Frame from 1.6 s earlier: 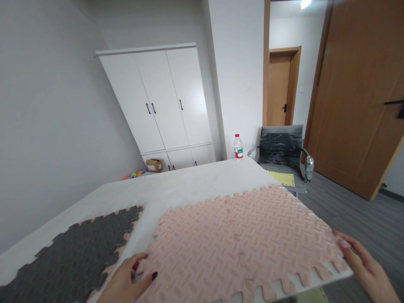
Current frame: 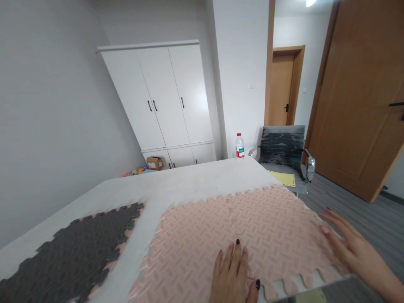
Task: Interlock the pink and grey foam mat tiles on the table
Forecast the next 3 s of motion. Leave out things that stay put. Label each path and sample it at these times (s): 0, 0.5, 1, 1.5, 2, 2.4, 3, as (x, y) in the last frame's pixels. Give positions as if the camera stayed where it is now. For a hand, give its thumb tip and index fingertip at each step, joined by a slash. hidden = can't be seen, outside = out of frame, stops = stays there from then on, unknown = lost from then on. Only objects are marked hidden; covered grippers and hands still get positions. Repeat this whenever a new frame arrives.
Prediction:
left hand: (247, 279)/(248, 251) (238, 268)/(247, 251) (238, 268)/(245, 249) (241, 265)/(247, 250) (240, 265)/(245, 248) (252, 275)/(246, 250) (259, 289)/(249, 257)
right hand: (325, 232)/(319, 217) (227, 217)/(223, 205) (225, 220)/(223, 210) (219, 206)/(217, 198) (218, 207)/(217, 198) (230, 226)/(227, 210) (229, 234)/(228, 211)

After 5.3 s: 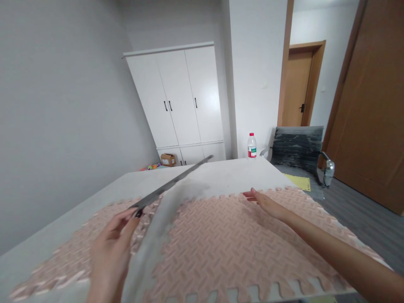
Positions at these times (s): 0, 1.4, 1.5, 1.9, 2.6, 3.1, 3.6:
grey foam mat tile: (169, 184) (258, 176) stops
left hand: (138, 217)/(137, 211) (243, 192)/(240, 189) (243, 193)/(239, 190) (254, 196)/(251, 192) (269, 198)/(263, 192) (270, 198)/(263, 192) (267, 198)/(265, 189)
right hand: (252, 190)/(242, 195) (288, 181)/(289, 180) (288, 182)/(289, 179) (290, 182)/(289, 179) (282, 185)/(288, 181) unknown

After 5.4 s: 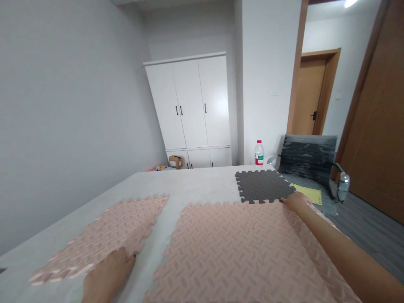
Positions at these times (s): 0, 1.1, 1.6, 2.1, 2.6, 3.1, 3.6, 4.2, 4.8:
pink foam mat tile: (110, 231) (215, 187) stops
left hand: (131, 252)/(126, 264) (191, 201)/(189, 200) (191, 201)/(189, 200) (188, 196)/(187, 194) (195, 200)/(193, 199) (196, 200)/(192, 200) (197, 202)/(192, 201) (206, 206)/(207, 198) (213, 211)/(211, 204)
right hand: (279, 197)/(285, 200) (283, 198)/(291, 201) (250, 197)/(247, 192) (242, 191)/(239, 187) (242, 196)/(242, 195) (241, 197)/(241, 194) (241, 197)/(242, 196) (240, 198)/(240, 199) (229, 199)/(237, 199)

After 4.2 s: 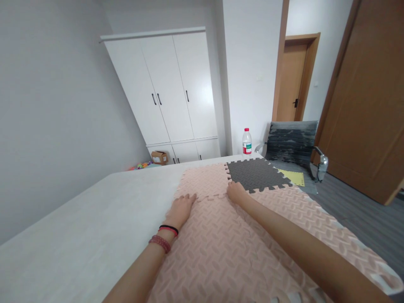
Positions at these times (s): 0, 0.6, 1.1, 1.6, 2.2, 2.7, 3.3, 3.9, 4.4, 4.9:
left hand: (193, 205)/(194, 196) (202, 209)/(199, 202) (202, 210)/(206, 199) (186, 196)/(183, 189) (190, 192)/(183, 189) (225, 172)/(223, 167) (227, 171)/(225, 167) (226, 168)/(223, 163) (227, 168)/(224, 163) (226, 173)/(223, 168)
right hand: (230, 191)/(229, 192) (218, 194)/(227, 192) (220, 195)/(228, 193) (270, 175)/(270, 171) stops

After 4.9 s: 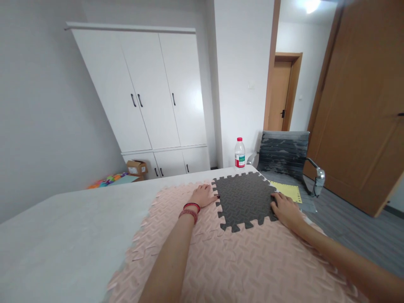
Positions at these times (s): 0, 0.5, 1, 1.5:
left hand: (215, 196)/(212, 188) (219, 199)/(214, 193) (218, 205)/(213, 192) (190, 226)/(185, 212)

